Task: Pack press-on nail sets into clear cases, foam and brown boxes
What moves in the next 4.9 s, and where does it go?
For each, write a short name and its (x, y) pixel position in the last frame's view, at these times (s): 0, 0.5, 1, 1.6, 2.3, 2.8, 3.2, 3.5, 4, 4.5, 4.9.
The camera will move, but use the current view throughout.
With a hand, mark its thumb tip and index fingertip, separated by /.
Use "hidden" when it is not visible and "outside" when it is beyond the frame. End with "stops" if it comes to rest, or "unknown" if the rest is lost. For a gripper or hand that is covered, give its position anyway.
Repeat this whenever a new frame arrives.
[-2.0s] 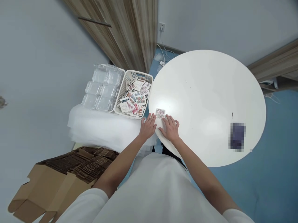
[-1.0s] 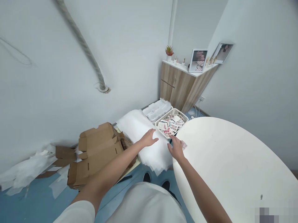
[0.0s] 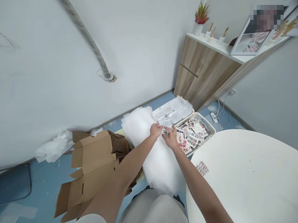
clear hinged plastic case: (164, 126) (164, 125) (164, 129) (181, 181) outside outside outside outside outside outside outside
left hand: (163, 126)/(159, 125) (161, 127)/(159, 125) (161, 129)/(159, 124) (183, 178)/(182, 161) outside outside outside outside outside outside outside
right hand: (164, 135)/(165, 127) (165, 135)/(167, 127) (168, 133)/(172, 127) (188, 191)/(192, 174) outside outside outside outside outside outside outside

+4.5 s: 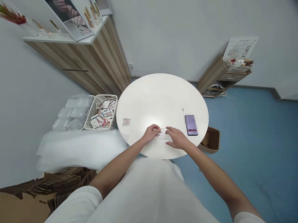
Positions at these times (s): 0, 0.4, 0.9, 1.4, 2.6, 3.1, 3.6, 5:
left hand: (160, 132)/(160, 128) (162, 143)/(162, 127) (164, 142)/(164, 126) (166, 139)/(165, 124) (159, 133)/(158, 131) (160, 137)/(159, 133) (160, 136)/(159, 132) (160, 140)/(159, 134)
right hand: (168, 143)/(165, 135) (169, 142)/(166, 134) (169, 141)/(167, 134) (170, 139)/(170, 131) (167, 133)/(166, 127) (170, 120)/(166, 125) (171, 135)/(171, 127) (167, 139)/(166, 133)

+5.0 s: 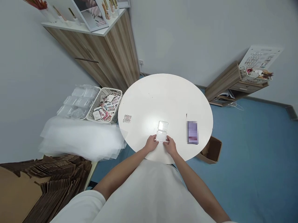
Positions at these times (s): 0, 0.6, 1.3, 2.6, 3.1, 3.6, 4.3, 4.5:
pink press-on nail set card: (127, 118) (127, 118) (127, 118) (123, 117) (123, 117) (123, 118) (127, 121) (131, 125)
left hand: (158, 143)/(158, 137) (158, 141)/(158, 135) (153, 142)/(152, 136) (125, 123)/(125, 115) (125, 123)/(126, 116) (124, 124)/(125, 116) (128, 128)/(130, 118) (132, 131)/(135, 121)
right hand: (165, 143)/(166, 136) (165, 142)/(165, 140) (166, 141)/(168, 135) (131, 124)/(133, 118) (131, 123)/(133, 116) (130, 124)/(133, 117) (135, 128)/(137, 119) (139, 132)/(142, 122)

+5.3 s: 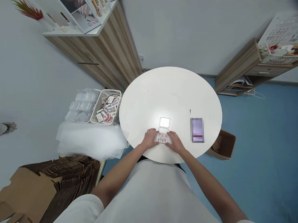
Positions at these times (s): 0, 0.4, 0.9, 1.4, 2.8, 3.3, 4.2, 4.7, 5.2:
pink press-on nail set card: (162, 138) (163, 136) (163, 133) (163, 133) (163, 134) (163, 138) (160, 144) stops
clear hinged plastic case: (164, 129) (164, 129) (164, 129) (164, 129) (164, 129) (163, 133) (161, 138) (161, 138) (162, 141)
left hand: (158, 144)/(159, 133) (158, 141)/(160, 131) (159, 139)/(161, 130) (159, 139)/(162, 130) (158, 138)/(159, 132) (160, 140)/(157, 135) (154, 142)/(155, 140) (155, 140)/(157, 139) (156, 141)/(159, 139)
right hand: (166, 144)/(166, 134) (166, 142)/(167, 132) (167, 139)/(167, 130) (167, 139)/(167, 130) (170, 139)/(170, 130) (171, 143)/(169, 133) (170, 134)/(168, 131) (170, 135)/(169, 131) (171, 140)/(169, 135)

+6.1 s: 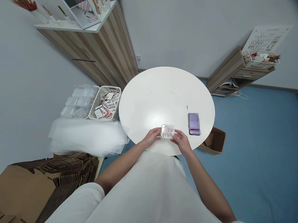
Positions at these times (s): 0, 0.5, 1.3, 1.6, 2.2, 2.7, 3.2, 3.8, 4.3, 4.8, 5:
pink press-on nail set card: (168, 131) (169, 130) (168, 129) (161, 128) (135, 120) (127, 115) (127, 115) (127, 114) (126, 112) stops
clear hinged plastic case: (168, 131) (169, 130) (168, 129) (161, 128) (135, 120) (127, 115) (127, 115) (127, 114) (126, 112) stops
left hand: (161, 131)/(164, 130) (166, 134)/(167, 135) (166, 136)/(163, 125) (159, 134)/(156, 124) (131, 125)/(131, 117) (124, 120)/(123, 113) (125, 119)/(124, 112) (124, 121)/(124, 115) (124, 119)/(123, 113) (124, 120)/(122, 114) (124, 121)/(122, 116)
right hand: (174, 135)/(174, 131) (175, 134)/(176, 129) (175, 133)/(176, 125) (167, 133)/(166, 125) (139, 126)/(138, 118) (130, 120)/(129, 113) (130, 119)/(129, 113) (127, 119)/(129, 115) (127, 117)/(129, 113) (127, 118)/(130, 113) (130, 120)/(134, 115)

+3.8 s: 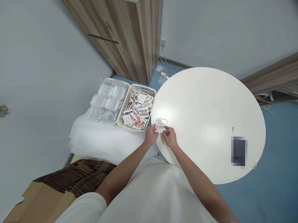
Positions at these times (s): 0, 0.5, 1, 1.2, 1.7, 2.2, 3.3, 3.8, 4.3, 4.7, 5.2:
white foam sheet: (111, 138) (111, 138) (111, 138) (111, 138) (111, 138) (111, 138) (115, 143) (139, 143) (185, 145) (196, 136) (192, 132)
left hand: (158, 133)/(156, 124) (158, 131)/(156, 122) (158, 131)/(155, 123) (158, 133)/(154, 125) (145, 147)/(139, 141) (135, 153)/(126, 149) (115, 155)/(119, 148) (141, 147)/(130, 145) (179, 146)/(171, 136) (188, 140)/(185, 132) (192, 142)/(188, 133)
right hand: (164, 133)/(165, 126) (163, 130)/(164, 124) (164, 132)/(166, 125) (169, 137)/(171, 129) (162, 150)/(159, 145) (136, 150)/(132, 141) (119, 149)/(114, 146) (155, 143)/(144, 138) (216, 147)/(217, 135) (218, 142)/(219, 132) (207, 152)/(207, 142)

